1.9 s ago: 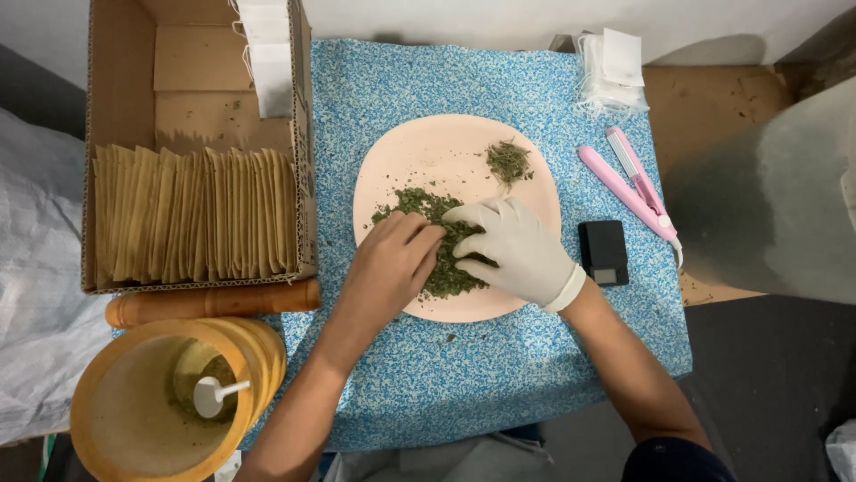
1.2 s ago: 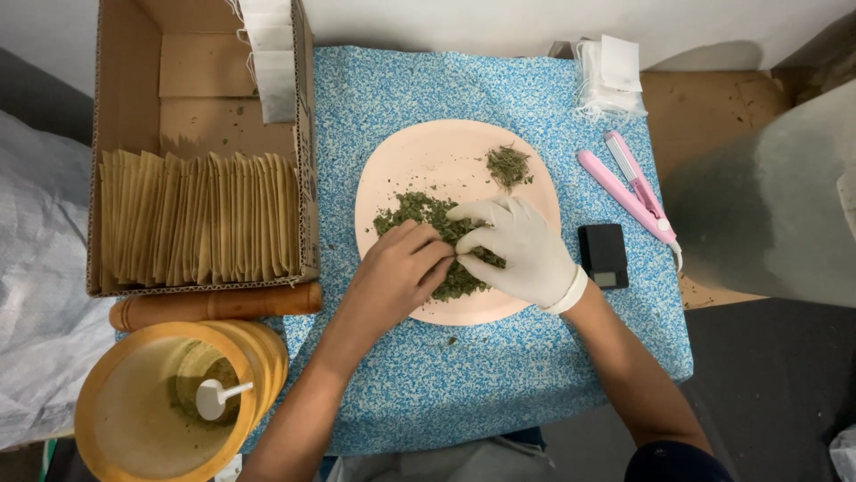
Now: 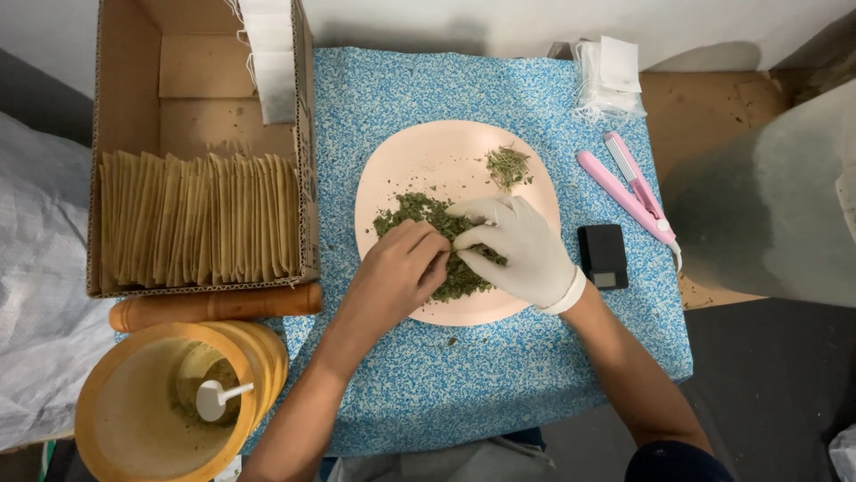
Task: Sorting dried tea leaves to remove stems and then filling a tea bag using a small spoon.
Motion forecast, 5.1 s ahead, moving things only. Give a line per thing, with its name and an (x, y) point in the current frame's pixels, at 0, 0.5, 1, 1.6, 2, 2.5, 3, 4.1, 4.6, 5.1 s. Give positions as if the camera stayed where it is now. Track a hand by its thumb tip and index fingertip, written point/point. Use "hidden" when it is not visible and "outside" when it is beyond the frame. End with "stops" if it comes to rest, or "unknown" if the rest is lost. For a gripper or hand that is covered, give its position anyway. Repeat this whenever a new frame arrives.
left hand: (449, 252)/(447, 261) (443, 248)/(435, 263) (424, 238)/(423, 237) (426, 254)/(434, 250) (435, 252)/(440, 252) (432, 246)/(432, 245) (456, 271)/(451, 265) (455, 260)/(445, 249) (444, 233)/(434, 203) (519, 172)/(529, 165)
right hand: (457, 246)/(454, 248) (495, 196)/(495, 192) (528, 161)/(532, 149) (460, 243)/(459, 239) (488, 221)/(490, 218) (496, 249)/(490, 243) (490, 266)/(490, 253) (484, 232)/(466, 235) (468, 233)/(444, 227) (562, 164)/(554, 162)

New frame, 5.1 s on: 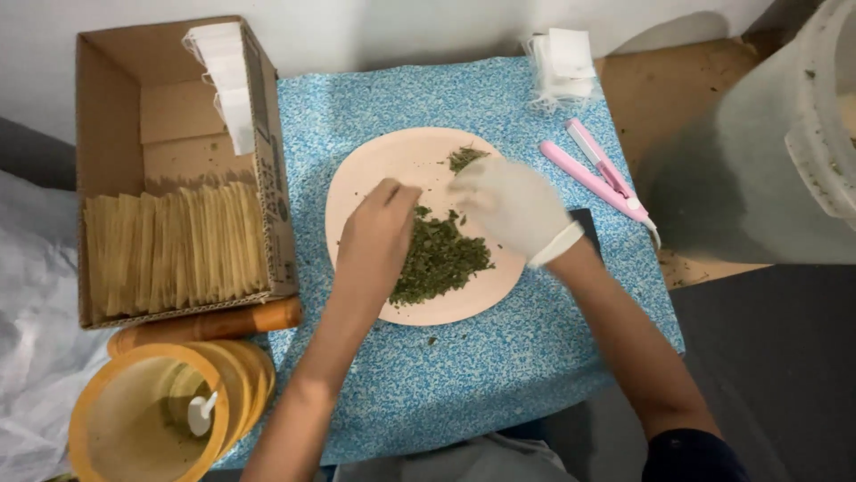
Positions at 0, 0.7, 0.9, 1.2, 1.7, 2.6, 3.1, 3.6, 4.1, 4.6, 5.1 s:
white empty tea bag: (571, 54) (549, 56) (546, 64) (540, 71) (531, 69) (338, 212) (318, 229) (309, 225) (314, 240) (320, 249) (305, 248)
left hand: (410, 204)/(418, 196) (525, 83)/(529, 75) (520, 91)/(523, 80) (510, 98)/(515, 94) (507, 77)/(510, 83) (334, 215)/(334, 186) (337, 246)/(323, 249) (332, 249)/(337, 264) (342, 251)/(352, 269) stops
right hand: (454, 189)/(450, 187) (569, 89)/(561, 67) (557, 97)/(550, 81) (541, 101)/(540, 89) (533, 89)/(532, 82) (376, 207)/(370, 205) (371, 237)/(368, 228) (351, 260)/(345, 247) (365, 251)/(358, 227) (369, 246)/(362, 256) (369, 248)/(349, 251)

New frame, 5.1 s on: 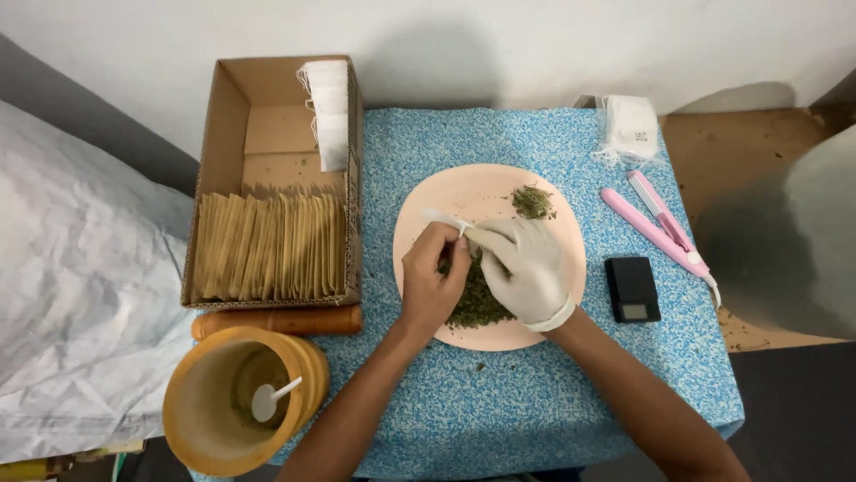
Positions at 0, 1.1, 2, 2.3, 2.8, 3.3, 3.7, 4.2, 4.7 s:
white empty tea bag: (445, 221) (452, 219) (465, 232) (468, 244) (464, 247) (465, 249) (473, 254) (474, 246) (461, 240)
left hand: (460, 233)/(463, 253) (459, 231)/(463, 253) (460, 259)/(463, 193) (463, 256)/(467, 203) (466, 266)/(470, 220) (473, 270)/(473, 220) (479, 270)/(485, 224) (487, 264)/(481, 218) (474, 255)/(464, 221)
right hand: (484, 237)/(467, 236) (489, 250)/(476, 244) (485, 244)/(483, 247) (481, 250)/(480, 256) (475, 258)/(464, 258) (458, 277)/(457, 260) (485, 261)/(476, 260) (494, 249)/(484, 246) (480, 247)/(469, 240)

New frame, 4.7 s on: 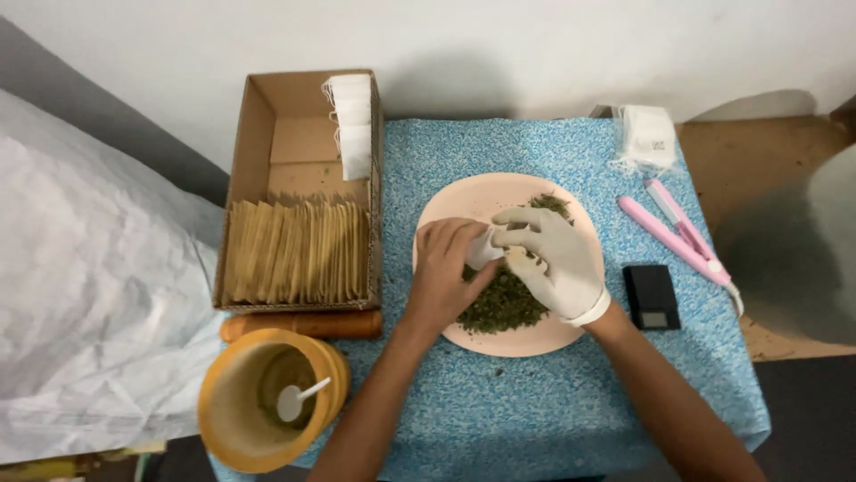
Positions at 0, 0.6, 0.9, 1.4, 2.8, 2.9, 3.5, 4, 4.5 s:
small white plastic spoon: (298, 398) (298, 398) (298, 398) (298, 398) (269, 391) (293, 380) (221, 405) (506, 223) (517, 234)
white empty tea bag: (484, 246) (487, 242) (488, 243) (477, 243) (405, 291) (401, 302) (421, 279) (437, 261) (474, 249)
left hand: (495, 261)/(487, 227) (491, 263)/(487, 212) (493, 262)/(490, 215) (498, 261)/(480, 212) (364, 304)/(331, 307) (360, 302)/(327, 313) (389, 312)/(362, 307) (462, 265)/(428, 223) (488, 265)/(475, 215)
right hand: (504, 253)/(492, 246) (495, 242)/(494, 240) (499, 245)/(500, 246) (479, 262)/(480, 260) (290, 377)/(327, 349) (382, 319)/(398, 283) (326, 369)/(298, 365) (552, 214)/(535, 203) (547, 233)/(539, 226)

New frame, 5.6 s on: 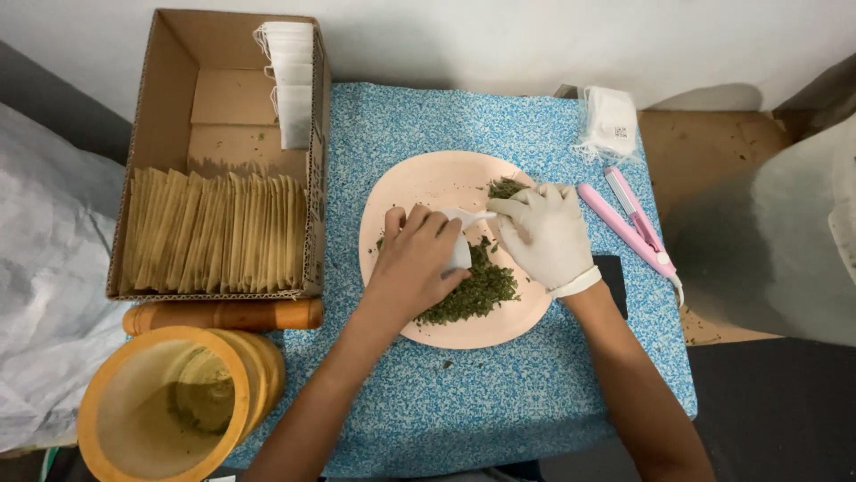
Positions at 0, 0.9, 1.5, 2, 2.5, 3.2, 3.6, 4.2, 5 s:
white empty tea bag: (459, 253) (461, 251) (467, 250) (461, 238) (458, 245) (467, 243) (470, 244) (476, 241) (460, 245)
left hand: (463, 274)/(457, 225) (465, 268)/(475, 220) (464, 262)/(476, 227) (459, 259)/(464, 212) (446, 242)/(457, 239) (447, 242)/(461, 240) (459, 254)/(474, 248) (446, 259)/(475, 224) (461, 260)/(461, 230)
right hand: (500, 220)/(497, 215) (463, 253)/(466, 217) (480, 245)/(479, 234) (457, 247)/(455, 243) (444, 261)/(447, 257) (461, 245)/(476, 259) (463, 258)/(459, 227) (473, 237)/(454, 245) (459, 245)/(435, 257)

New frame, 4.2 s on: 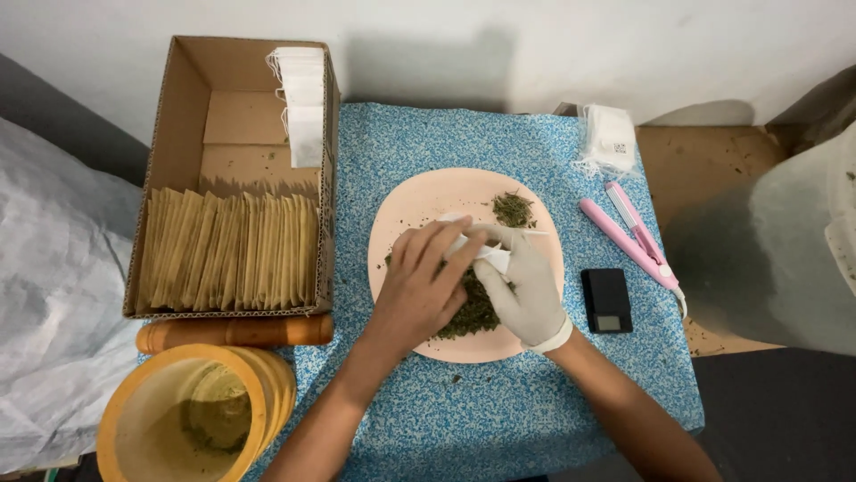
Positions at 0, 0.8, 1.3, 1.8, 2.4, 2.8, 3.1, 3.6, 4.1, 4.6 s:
small white plastic spoon: (484, 225) (484, 225) (484, 225) (484, 225) (484, 225) (477, 230) (478, 229) (492, 236) (469, 256) (477, 241)
white empty tea bag: (487, 256) (472, 260) (472, 260) (469, 258) (447, 251) (428, 247) (428, 244) stops
left hand: (457, 273)/(487, 239) (472, 274)/(473, 245) (475, 276)/(480, 239) (467, 267)/(474, 242) (449, 263)/(454, 228) (445, 255)/(439, 218) (443, 252)/(435, 216) stops
right hand: (484, 252)/(466, 259) (472, 260)/(449, 272) (463, 264)/(450, 269) (467, 257)/(452, 259) (482, 255)/(463, 241) (494, 237)/(485, 228) (504, 230)/(490, 228) (524, 224)/(498, 223) (499, 242)/(482, 256) (507, 234)/(487, 236)

